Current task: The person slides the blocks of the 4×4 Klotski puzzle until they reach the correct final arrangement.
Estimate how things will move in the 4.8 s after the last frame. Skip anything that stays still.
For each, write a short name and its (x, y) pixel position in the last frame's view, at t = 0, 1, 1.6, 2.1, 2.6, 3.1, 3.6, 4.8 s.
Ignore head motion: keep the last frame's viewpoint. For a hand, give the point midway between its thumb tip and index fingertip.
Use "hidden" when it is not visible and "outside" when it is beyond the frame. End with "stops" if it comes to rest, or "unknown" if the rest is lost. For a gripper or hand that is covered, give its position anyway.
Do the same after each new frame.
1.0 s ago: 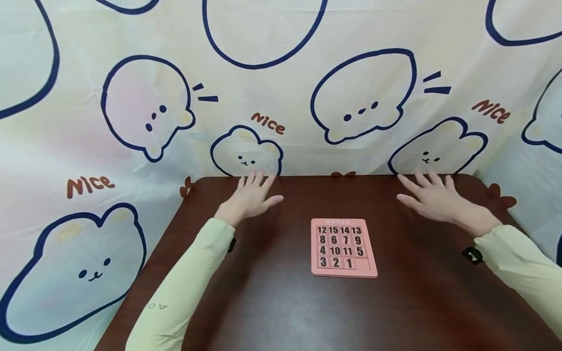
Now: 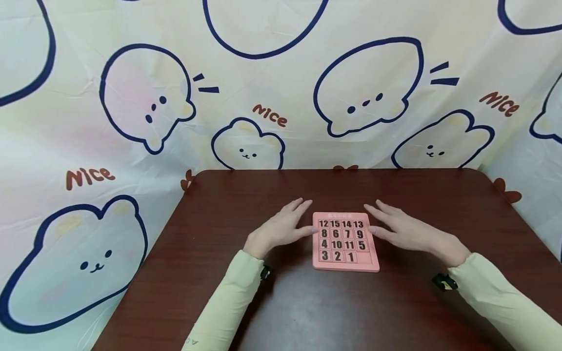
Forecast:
left hand: (309, 216) (314, 237) stops
right hand: (361, 218) (354, 256) (348, 269) (348, 273) (352, 273) (358, 274) (363, 274) (336, 275)

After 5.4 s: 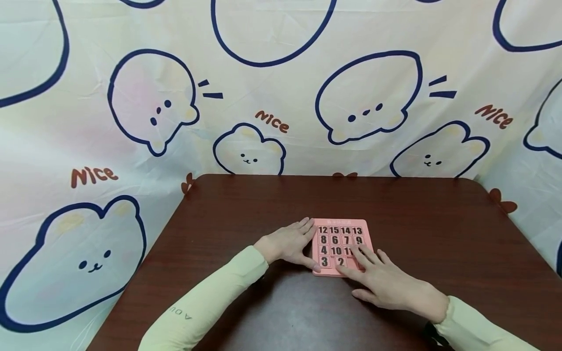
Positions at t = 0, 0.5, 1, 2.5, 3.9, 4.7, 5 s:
pink number 3 tile: (325, 262) (325, 262) (325, 262) (337, 262) hidden (337, 263) (337, 263)
pink number 4 tile: (324, 251) (324, 251) (324, 251) (324, 251) (324, 261) stops
right hand: (339, 280) (347, 280) (340, 275) (338, 272) (322, 266) (322, 243) (323, 245)

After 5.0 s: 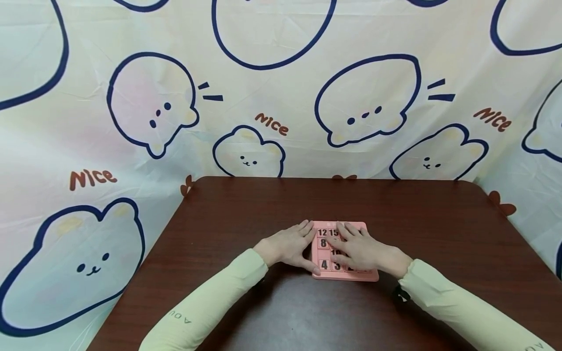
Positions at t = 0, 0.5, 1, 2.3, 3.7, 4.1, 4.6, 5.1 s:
pink number 15 tile: (334, 232) (334, 232) (334, 232) (334, 232) (327, 232) stops
right hand: (323, 247) (325, 260) (324, 241) (321, 248) (326, 240) (321, 239) (338, 239) (340, 240)

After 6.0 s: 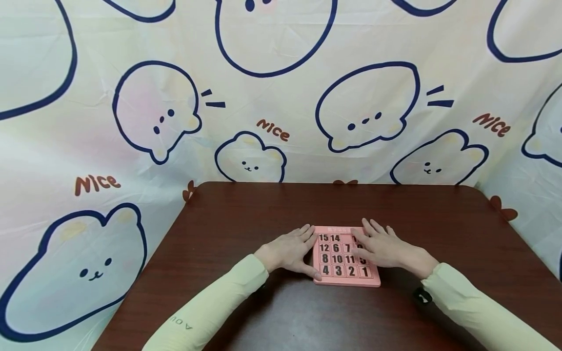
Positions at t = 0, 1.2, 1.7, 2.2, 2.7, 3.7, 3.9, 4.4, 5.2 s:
pink number 5 tile: (363, 260) (363, 260) (363, 260) (363, 260) (362, 258) (361, 254) (359, 249) stops
right hand: (346, 240) (343, 243) (349, 256) (350, 254) (347, 252) (352, 267) (351, 262) (354, 262) (359, 283)

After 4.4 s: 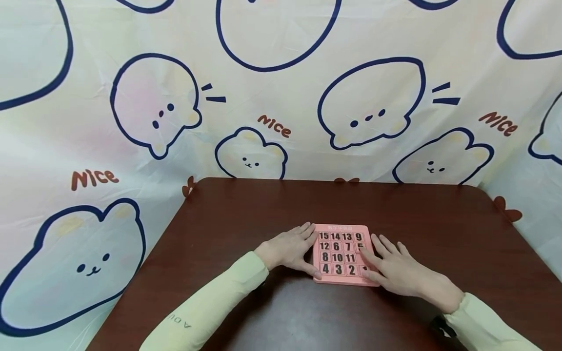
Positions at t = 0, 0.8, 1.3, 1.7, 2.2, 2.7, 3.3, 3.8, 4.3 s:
pink number 1 tile: (365, 271) (365, 270) (364, 259) stops
pink number 2 tile: (352, 270) (352, 270) (352, 270) (352, 270) (352, 270) (364, 271) hidden hidden (366, 271)
pink number 3 tile: (339, 269) (339, 269) (339, 269) (339, 269) (339, 269) (339, 269) (339, 269) (340, 270) (352, 271)
right hand: (355, 262) (360, 283) (358, 272) (350, 276) (344, 285) (357, 287) (339, 280) (334, 284) (347, 285)

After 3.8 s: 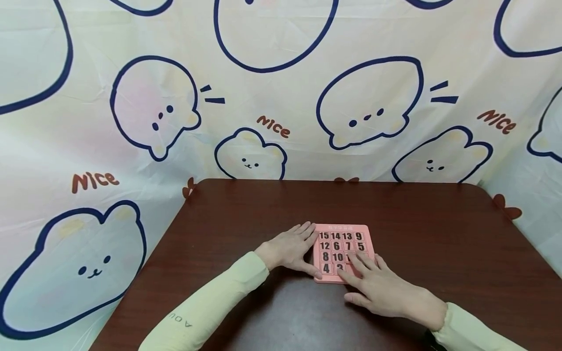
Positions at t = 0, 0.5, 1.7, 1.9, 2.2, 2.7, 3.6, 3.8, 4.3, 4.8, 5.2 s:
pink number 3 tile: (340, 269) (352, 270) (351, 270) (351, 270) (351, 270) hidden hidden hidden hidden hidden hidden
pink number 4 tile: (326, 268) (326, 268) (331, 268) (338, 269) (338, 269) hidden hidden hidden hidden hidden hidden
right hand: (334, 283) (347, 284) (325, 282) (332, 281) (336, 277) (325, 261) (321, 264) (321, 268) (323, 279) (324, 253) (324, 253)

